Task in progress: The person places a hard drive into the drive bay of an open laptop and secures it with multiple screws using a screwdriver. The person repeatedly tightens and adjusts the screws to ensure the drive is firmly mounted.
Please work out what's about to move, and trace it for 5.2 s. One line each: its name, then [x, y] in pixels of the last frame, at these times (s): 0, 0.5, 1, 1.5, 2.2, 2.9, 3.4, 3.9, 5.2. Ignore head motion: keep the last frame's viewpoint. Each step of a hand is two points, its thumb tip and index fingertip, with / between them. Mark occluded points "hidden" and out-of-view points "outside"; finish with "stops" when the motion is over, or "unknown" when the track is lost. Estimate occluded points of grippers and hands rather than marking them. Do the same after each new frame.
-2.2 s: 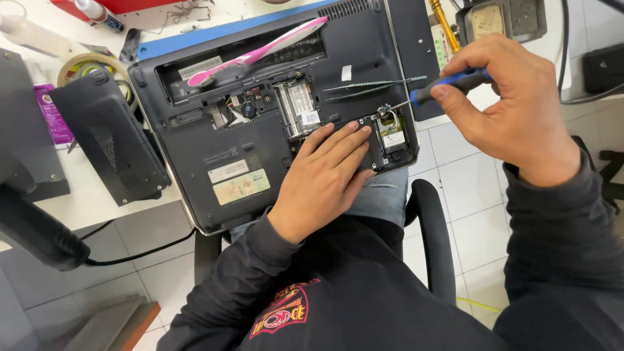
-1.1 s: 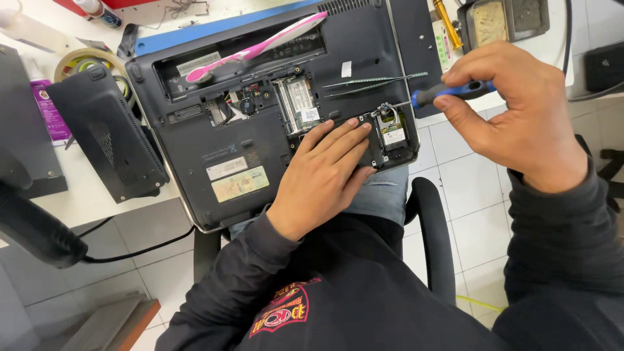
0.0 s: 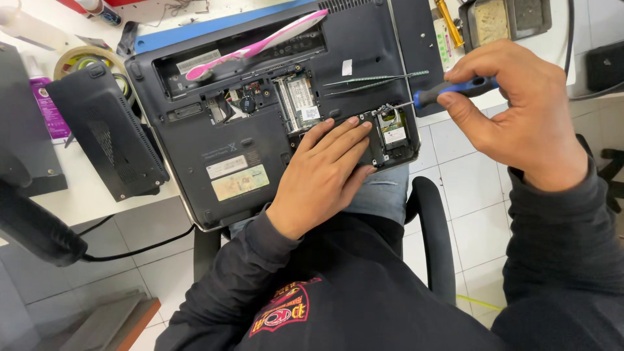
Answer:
blue and black screwdriver: [444, 94] [444, 92] [444, 90] [426, 98] [391, 106] [412, 88] [403, 87] stops
left hand: [373, 165]/[368, 143] [373, 165]/[368, 143] [373, 166]/[367, 143] [374, 166]/[368, 142] [374, 166]/[369, 139] [378, 113]/[362, 125] [369, 110]/[360, 120] [370, 116]/[365, 116] [393, 118]/[387, 97]
right hand: [441, 92]/[455, 78] [442, 89]/[457, 78] [441, 88]/[456, 77] [419, 102]/[429, 91] [384, 118]/[398, 100] [384, 99]/[413, 76] [388, 105]/[411, 81] [399, 106]/[410, 86] [379, 104]/[432, 85]

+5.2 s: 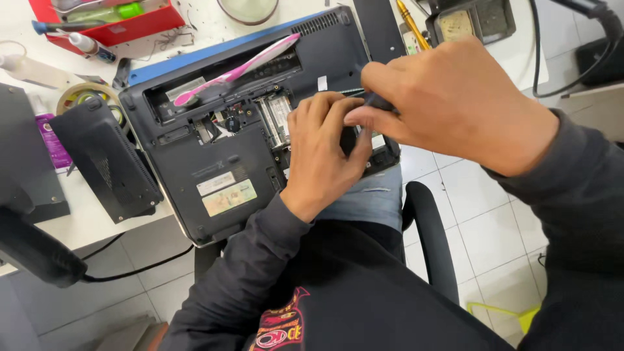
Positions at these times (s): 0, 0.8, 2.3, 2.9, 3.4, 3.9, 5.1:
blue and black screwdriver: [372, 101] [385, 101] [381, 112] [380, 112] [375, 103] [385, 99] [401, 97]
left hand: [369, 126]/[361, 108] [361, 112]/[365, 123] [362, 116]/[366, 114] [340, 149]/[356, 129] [341, 152]/[353, 139] [348, 147]/[353, 140] [329, 110]/[330, 107]
right hand: [354, 114]/[400, 94] [355, 116]/[385, 77] [379, 128]/[375, 97] [387, 123]/[367, 91] [367, 119]/[382, 91] [374, 115]/[370, 87] [385, 93]/[403, 78]

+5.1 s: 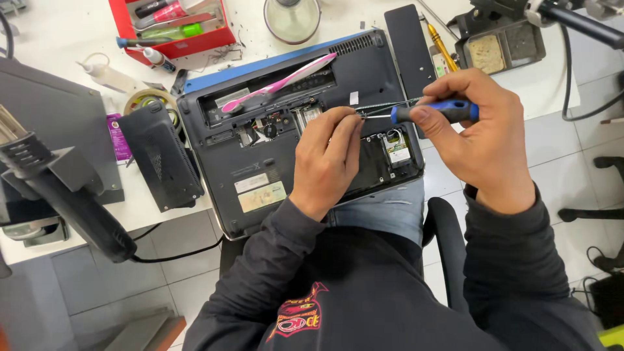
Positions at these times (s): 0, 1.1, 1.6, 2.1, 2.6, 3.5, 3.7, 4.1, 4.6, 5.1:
blue and black screwdriver: [425, 113] [425, 113] [417, 116] [354, 153] [353, 158] [350, 159] [332, 175] [308, 179] [321, 168] [312, 185]
left hand: [357, 122]/[359, 120] [329, 116]/[341, 120] [309, 118]/[323, 112] [280, 166]/[297, 148] [280, 166]/[295, 150] [283, 162]/[294, 150] [282, 163]/[294, 147] [312, 184]/[308, 166] [312, 178]/[319, 181] [314, 176]/[319, 176]
right hand: [411, 109]/[428, 96] [425, 109]/[439, 91] [418, 112]/[436, 94] [345, 157]/[352, 144] [345, 162]/[351, 148] [342, 164]/[348, 149] [326, 181]/[328, 171] [311, 186]/[330, 168] [323, 183]/[314, 184] [319, 187]/[321, 174]

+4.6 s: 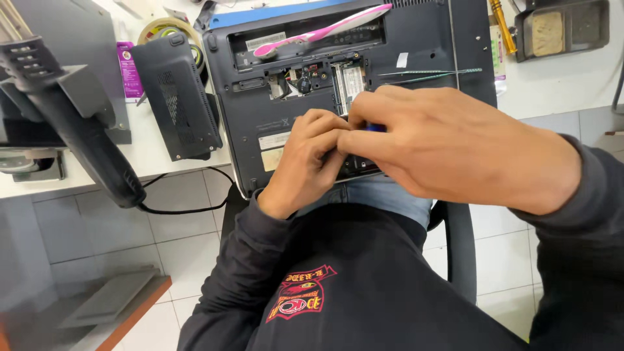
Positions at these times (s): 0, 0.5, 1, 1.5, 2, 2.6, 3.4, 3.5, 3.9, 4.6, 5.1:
blue and black screwdriver: [371, 128] [355, 147] [386, 113] [418, 89] [412, 84] [416, 91] [427, 93] [424, 94] [444, 86] [433, 80] [407, 101]
black hard drive in caddy: [360, 165] [360, 165] [360, 165] [360, 165] [360, 165] [360, 165] [360, 165] [360, 165] [360, 165] [392, 134] [391, 137]
left hand: [349, 141]/[356, 146] [347, 141]/[354, 141] [338, 129]/[350, 113] [338, 125]/[344, 120] [334, 113]/[339, 114] [328, 112]/[338, 120] [338, 120]/[342, 132] [337, 121]/[342, 133] [332, 131]/[336, 128] [355, 170]/[354, 153] [356, 173]/[354, 155]
right hand: [369, 146]/[361, 145] [363, 150]/[368, 135] [389, 120]/[387, 103] [435, 81]/[436, 70] [429, 78]/[433, 67] [430, 81]/[429, 76] [432, 100]/[438, 87] [427, 101]/[434, 84] [457, 79]/[462, 64] [439, 72]/[449, 60] [405, 104]/[411, 89]

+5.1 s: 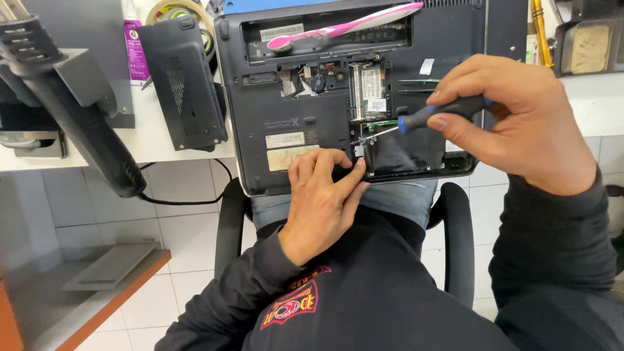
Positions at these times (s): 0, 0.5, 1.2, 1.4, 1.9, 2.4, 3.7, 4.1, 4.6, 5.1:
blue and black screwdriver: [428, 116] [440, 118] [510, 106] [499, 116] [535, 105] [526, 103] [485, 113] [499, 109] [439, 141] [439, 143]
left hand: [364, 182]/[364, 163] [366, 183]/[364, 161] [373, 157]/[365, 142] [397, 149]/[394, 136] [372, 170]/[367, 176] [369, 173]/[366, 176] [366, 178]/[365, 181] [365, 179]/[362, 182] [358, 170]/[355, 170] [358, 171]/[355, 170]
right hand: [426, 119]/[434, 104] [439, 121]/[446, 103] [520, 96]/[526, 78] [508, 106]/[511, 91] [546, 100]/[551, 86] [529, 101]/[531, 84] [487, 126]/[502, 109] [490, 113]/[506, 95] [436, 154]/[438, 131] [442, 155]/[443, 132]

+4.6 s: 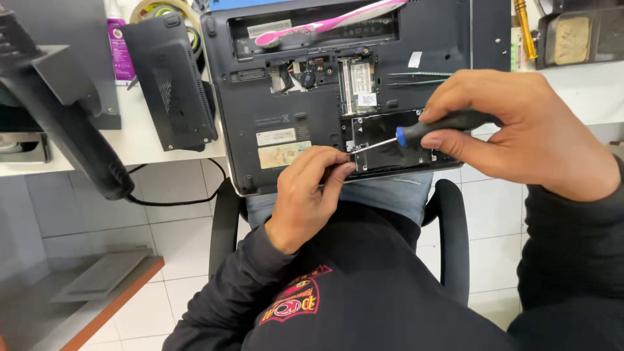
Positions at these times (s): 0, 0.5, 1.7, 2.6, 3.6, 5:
blue and black screwdriver: [427, 131] [427, 133] [431, 120] [404, 127] [398, 128] hidden
left hand: [349, 163]/[345, 163] [348, 164]/[345, 163] [366, 176]/[351, 161] [352, 169]/[353, 159] stops
right hand: [425, 143]/[426, 121] [431, 145]/[431, 121] [431, 127]/[437, 107] [404, 135]/[407, 119] [398, 137]/[401, 120] [369, 153]/[391, 156]

